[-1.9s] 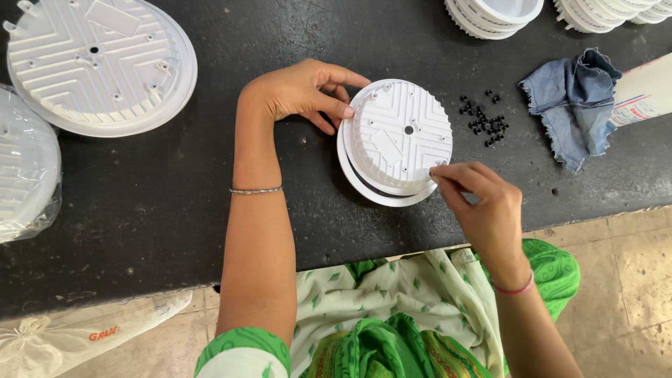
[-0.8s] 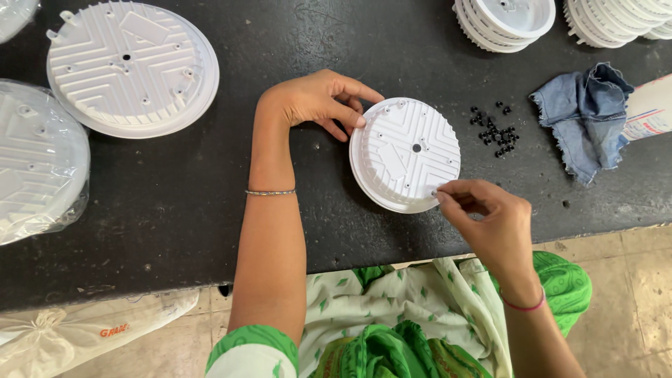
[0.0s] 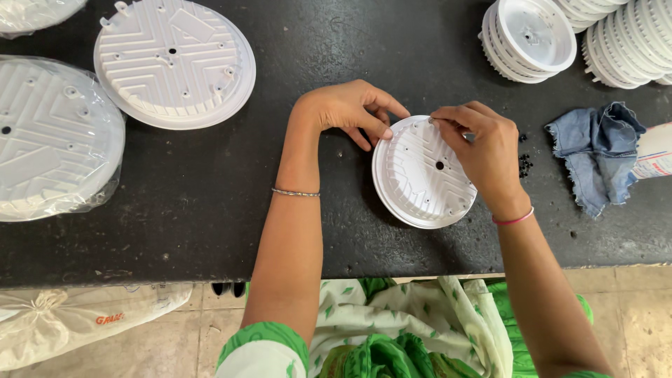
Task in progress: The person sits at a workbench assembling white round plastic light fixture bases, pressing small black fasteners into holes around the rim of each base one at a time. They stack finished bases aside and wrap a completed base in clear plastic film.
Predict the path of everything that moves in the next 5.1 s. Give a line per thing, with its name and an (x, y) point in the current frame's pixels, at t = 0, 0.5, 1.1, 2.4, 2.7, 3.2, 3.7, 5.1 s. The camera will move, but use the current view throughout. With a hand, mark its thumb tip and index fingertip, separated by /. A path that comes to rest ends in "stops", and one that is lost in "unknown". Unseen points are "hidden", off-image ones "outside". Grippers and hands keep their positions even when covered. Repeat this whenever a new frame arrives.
right hand: (438, 124)/(435, 113) (437, 122)/(432, 113) (444, 121)/(438, 111) (430, 117)/(436, 109) (428, 118)/(436, 113) (427, 116)/(432, 110) (429, 115)/(431, 103) (416, 117)/(418, 108)

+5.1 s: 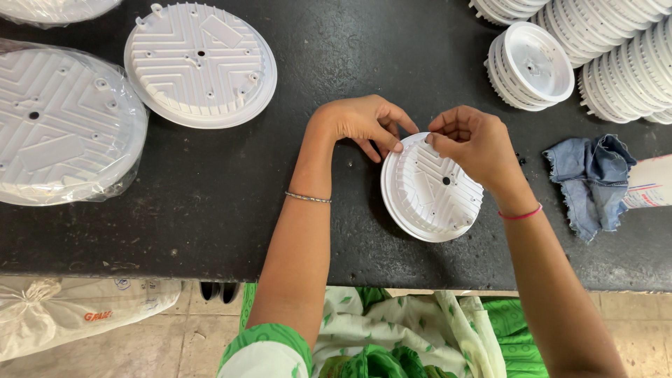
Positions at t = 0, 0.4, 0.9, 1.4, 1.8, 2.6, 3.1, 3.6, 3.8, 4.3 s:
right hand: (432, 139)/(434, 129) (432, 139)/(436, 128) (436, 134)/(447, 124) (449, 130)/(451, 127) (436, 141)/(439, 138) (434, 142)/(441, 138) (434, 139)/(443, 137) (443, 139)/(447, 134) (438, 141)/(442, 135) (439, 140)/(446, 140)

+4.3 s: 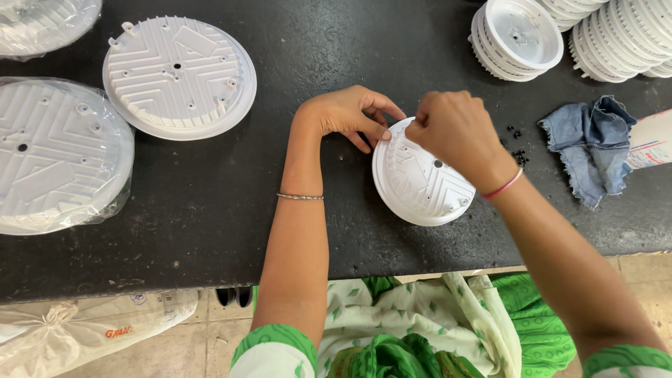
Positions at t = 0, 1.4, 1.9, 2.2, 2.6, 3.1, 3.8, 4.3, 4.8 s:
white round ribbed plastic base: (426, 170) (426, 170) (426, 170) (426, 170) (426, 170) (426, 170) (464, 179) outside (561, 8)
small metal screw: hidden (410, 119) (393, 109) hidden hidden hidden hidden hidden hidden
left hand: (389, 139)/(402, 120) (392, 138)/(404, 119) (376, 87)/(381, 87) (403, 104)/(405, 92) (435, 104)/(431, 102) (438, 104)/(436, 103) (431, 89)/(424, 86) (414, 86)/(410, 81) (400, 78)/(395, 76)
right hand: (418, 125)/(426, 125) (427, 122)/(426, 114) (482, 136)/(483, 127) (502, 153)/(488, 148) (539, 170)/(529, 161) (572, 208)/(568, 196) (574, 196)/(550, 187) (639, 40)/(653, 24) (556, 36)/(556, 29)

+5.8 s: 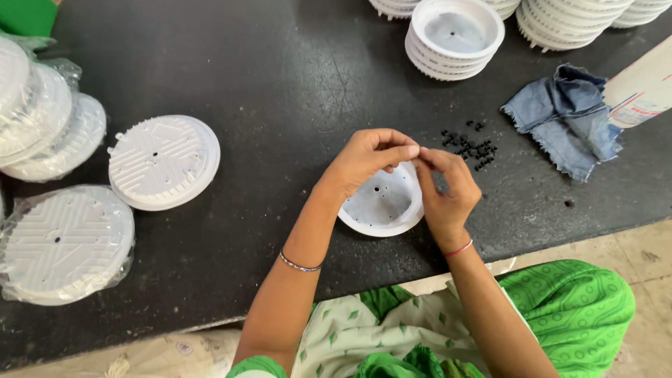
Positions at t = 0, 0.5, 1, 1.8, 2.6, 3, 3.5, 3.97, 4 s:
white round ribbed plastic base: (380, 195) (380, 195) (380, 195) (421, 170) (382, 175) (374, 172) stops
small metal screw: (419, 150) (440, 160) (478, 193) (493, 201) (424, 198) (380, 202) stops
left hand: (416, 149)/(416, 149) (406, 153)/(408, 150) (397, 161)/(394, 146) (390, 164)/(392, 164) (368, 127)/(362, 135) (352, 129)/(346, 141) stops
right hand: (418, 159)/(426, 150) (446, 165)/(447, 167) (481, 199)/(480, 199) (503, 204)/(500, 202) (427, 199)/(428, 195) (385, 205)/(381, 196) (382, 209)/(379, 202) stops

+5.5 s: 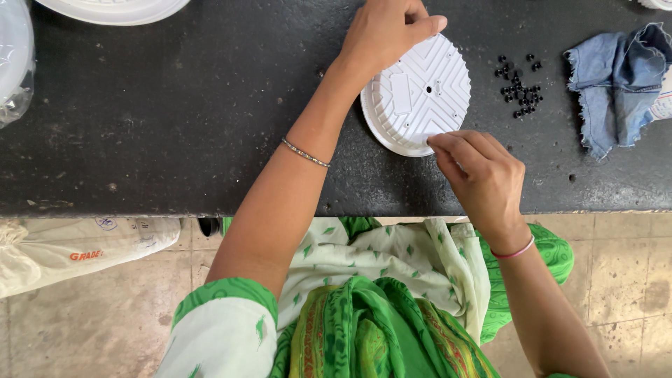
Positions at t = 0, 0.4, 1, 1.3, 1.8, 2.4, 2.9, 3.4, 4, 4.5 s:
small metal screw: (427, 141) (439, 135) (433, 20) (428, 20) (429, 25) (416, 21) (411, 22) (412, 32) (495, 150) (482, 150)
left hand: (442, 23)/(422, 35) outside/(411, 27) outside outside outside outside outside outside (413, 11)/(401, 14) (427, 22)/(421, 25)
right hand: (437, 146)/(436, 141) (446, 139)/(449, 130) (437, 21)/(435, 3) (434, 20)/(431, 4) (436, 24)/(433, 14) (419, 22)/(417, 8) (412, 23)/(410, 12) (422, 35)/(420, 20) (512, 156)/(516, 151) (542, 158)/(548, 150)

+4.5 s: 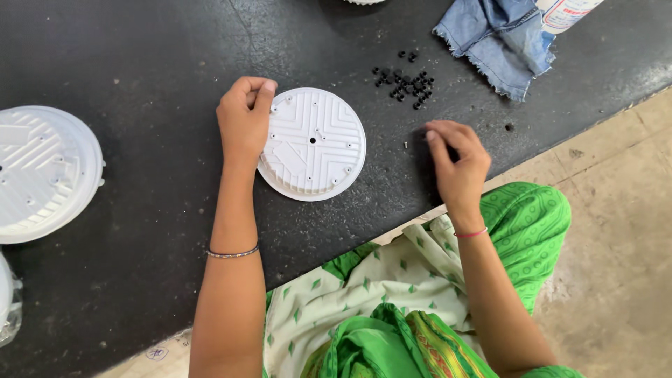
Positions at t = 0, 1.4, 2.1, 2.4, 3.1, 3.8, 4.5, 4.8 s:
small black grommet: hidden (415, 115) (288, 131) (281, 132) (284, 133) (294, 126) hidden hidden
left hand: (269, 85)/(270, 87) (267, 82)/(264, 83) (257, 74)/(259, 79) (255, 72)/(257, 79) (255, 71)/(258, 79) (253, 69)/(257, 74) (258, 47)/(255, 42) (259, 63)/(259, 64)
right hand: (432, 133)/(433, 124) (421, 118)/(421, 108) (296, 137)/(288, 129) (287, 137)/(282, 132) (300, 133)/(290, 123) (298, 130)/(266, 65) (298, 102)/(259, 49) (298, 112)/(271, 44)

